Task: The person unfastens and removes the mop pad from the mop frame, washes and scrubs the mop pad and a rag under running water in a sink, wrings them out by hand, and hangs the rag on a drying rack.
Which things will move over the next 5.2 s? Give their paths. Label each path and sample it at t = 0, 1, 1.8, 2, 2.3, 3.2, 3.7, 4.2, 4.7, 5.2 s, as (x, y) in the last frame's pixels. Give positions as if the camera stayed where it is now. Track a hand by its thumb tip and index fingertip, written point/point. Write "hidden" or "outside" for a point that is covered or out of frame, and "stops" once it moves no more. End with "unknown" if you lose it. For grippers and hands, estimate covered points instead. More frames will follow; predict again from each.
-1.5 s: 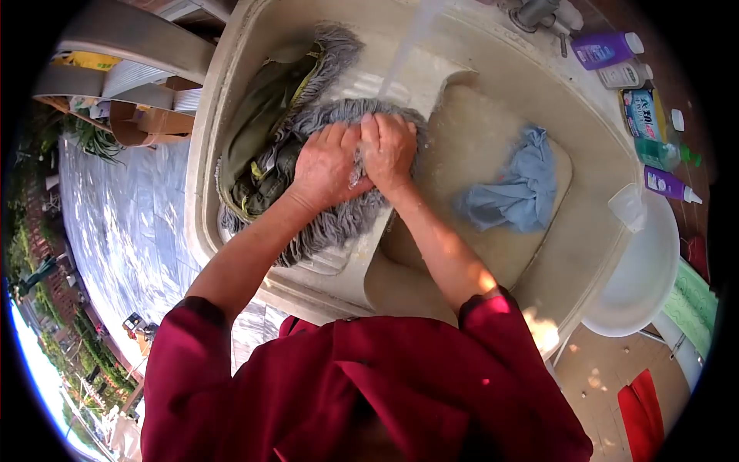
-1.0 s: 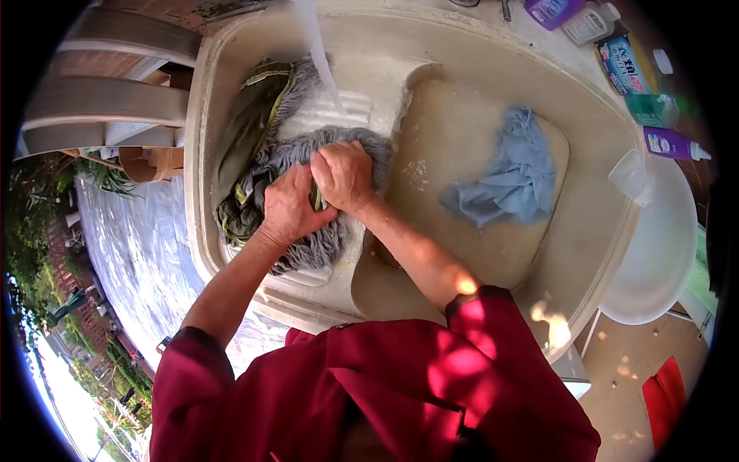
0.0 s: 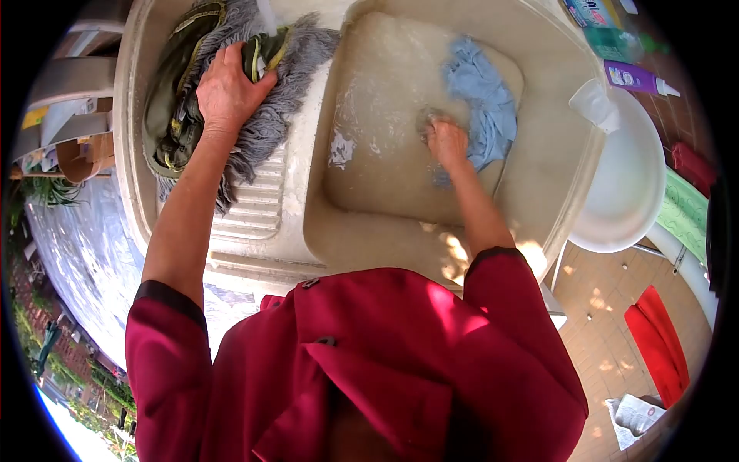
olive mop pad with gray fringe: (231, 98) (208, 65) (221, 39) (213, 96) (228, 36) (256, 86) (274, 36) (314, 47) (272, 121) (281, 104)
left hand: (269, 69)/(243, 45) (259, 62)/(237, 26) (259, 63)/(254, 16) (245, 133)/(243, 76) (264, 56)/(258, 21) (260, 107)/(257, 71) (276, 58)/(275, 29) (279, 50)/(291, 1) (255, 161)/(258, 102) (261, 151)/(244, 80)
right hand: (428, 133)/(432, 125) (263, 53)/(259, 16) (284, 53)/(287, 18) (266, 123)/(265, 83) (271, 49)/(293, 25) (262, 103)/(266, 76) (287, 22)/(298, 28) (265, 41)/(283, 17) (258, 121)/(270, 122) (265, 121)/(277, 121)

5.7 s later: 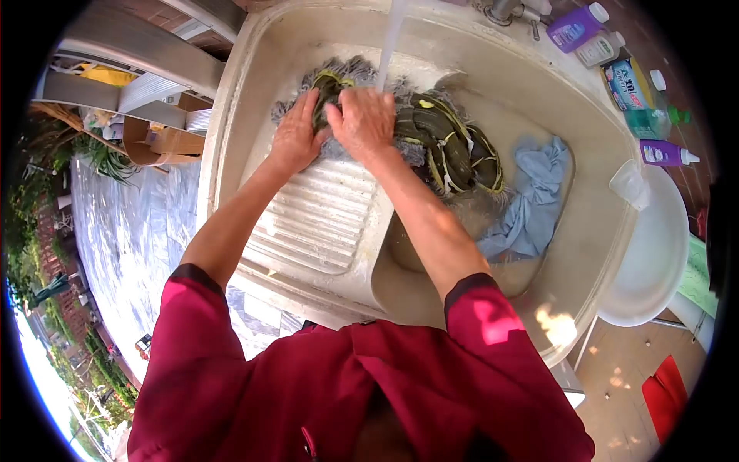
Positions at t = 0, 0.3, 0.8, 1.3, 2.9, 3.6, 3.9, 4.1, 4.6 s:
olive mop pad with gray fringe: (410, 125) (390, 167) (410, 92) (389, 158) hidden hidden hidden hidden hidden
light blue rag: (531, 199) (531, 199) (531, 199) (531, 199) (531, 199) (531, 199) (531, 199) (531, 199) (491, 197)
left hand: (325, 134)/(312, 93) (318, 202)/(285, 154) (345, 92)/(332, 60) (255, 186)/(250, 157) unknown
right hand: (328, 112)/(344, 108) (327, 205)/(320, 173) (352, 93)/(366, 63) (337, 197)/(353, 194) unknown

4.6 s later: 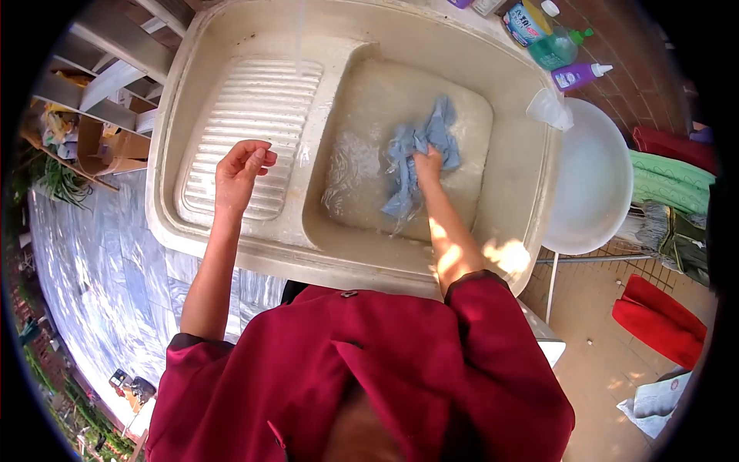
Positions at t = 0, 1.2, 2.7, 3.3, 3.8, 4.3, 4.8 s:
light blue rag: (418, 152) (285, 60) (296, 49) (286, 52) (219, 60) (253, 104) (270, 78)
left hand: (262, 148)/(269, 144) (197, 133)/(196, 125) (261, 37)/(281, 45) (250, 44)/(257, 42) (142, 44)/(155, 37) (193, 64)/(185, 54) (280, 58)/(277, 55)
right hand: (413, 146)/(419, 139) (266, 82)/(273, 63) (314, 8)/(316, 21) (326, 34)/(327, 46) (324, 88)/(330, 99) (277, 94)/(278, 79) (332, 16)/(325, 24)

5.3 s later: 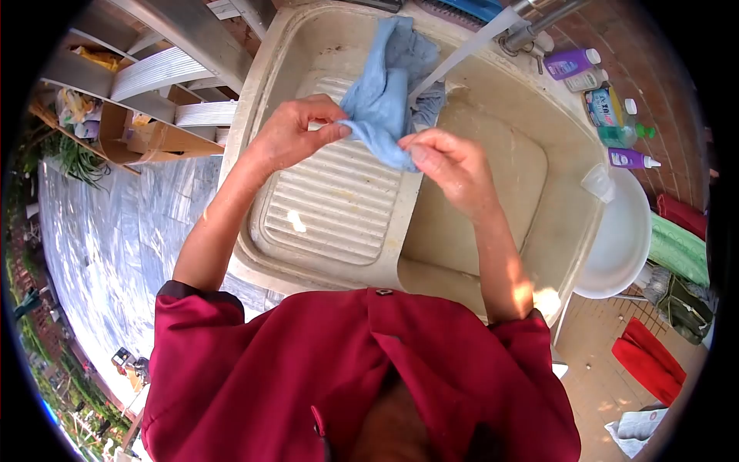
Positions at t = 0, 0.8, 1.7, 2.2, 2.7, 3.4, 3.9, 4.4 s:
light blue rag: (387, 95) (357, 134) (363, 121) (393, 114) (427, 152) (507, 163) (470, 237) (450, 235)
left hand: (340, 129)/(345, 119) (340, 181)/(343, 144) (382, 119)/(366, 110) (414, 113)/(427, 105) (513, 193)/(510, 180) (577, 195)/(578, 205) (560, 285)/(551, 284) (517, 269)/(508, 263)
right hand: (422, 151)/(410, 143) (346, 204)/(343, 184) (551, 42)/(535, 41) (495, 133)/(454, 119) (508, 217)/(524, 197) (598, 275)/(613, 276) (499, 322)/(505, 319) (458, 284)/(459, 281)

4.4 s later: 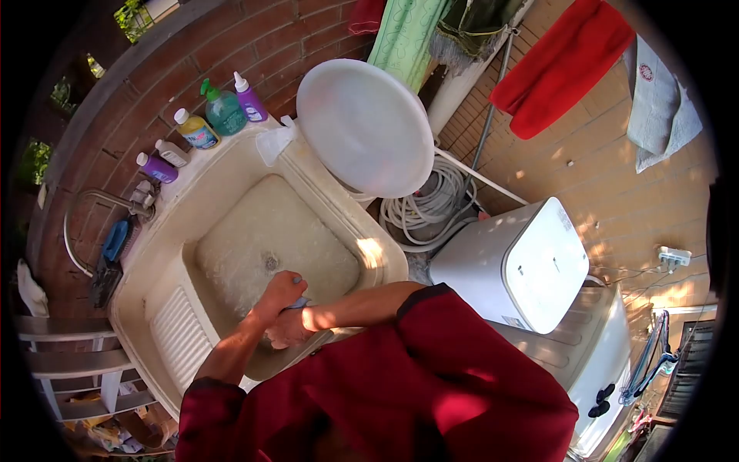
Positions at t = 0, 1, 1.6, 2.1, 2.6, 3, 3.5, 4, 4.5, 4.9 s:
light blue rag: (294, 303) (529, 187) (532, 174) (551, 104) outside (497, 20) (404, 101) (404, 101) hidden hidden
left hand: (303, 281)/(295, 287) (511, 194)/(510, 186) (423, 91)/(422, 98) (284, 146)/(292, 154) (223, 253)/(230, 255) (221, 296)/(227, 299) (285, 279)/(270, 265) (282, 288)/(282, 276) (206, 342)/(207, 346) outside
right hand: (284, 342)/(283, 339) (589, 174)/(593, 159) (554, 141)/(545, 125) (605, 52)/(586, 45) unknown

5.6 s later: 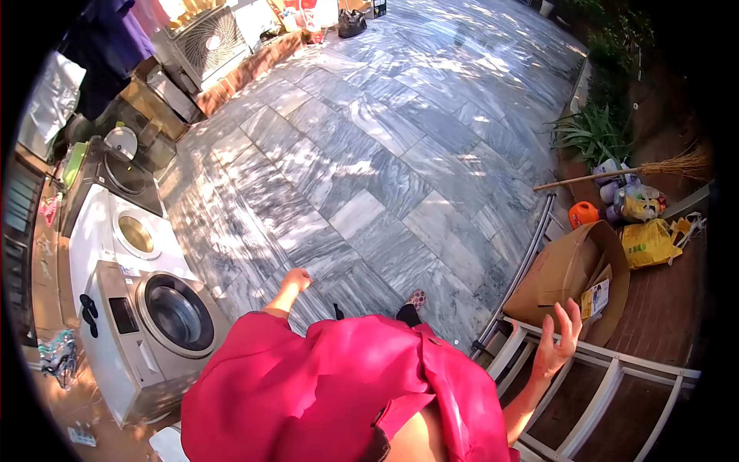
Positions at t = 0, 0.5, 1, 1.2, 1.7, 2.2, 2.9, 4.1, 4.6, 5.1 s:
left hand: (310, 283)/(307, 280) (324, 255)/(319, 258) (361, 110)/(356, 111) (378, 81)/(374, 81) (366, 98)/(364, 99) (397, 15)/(394, 16) (400, 9)/(398, 11) outside outside outside
right hand: (552, 320)/(559, 310) (625, 53)/(621, 18) outside outside outside outside outside outside outside outside

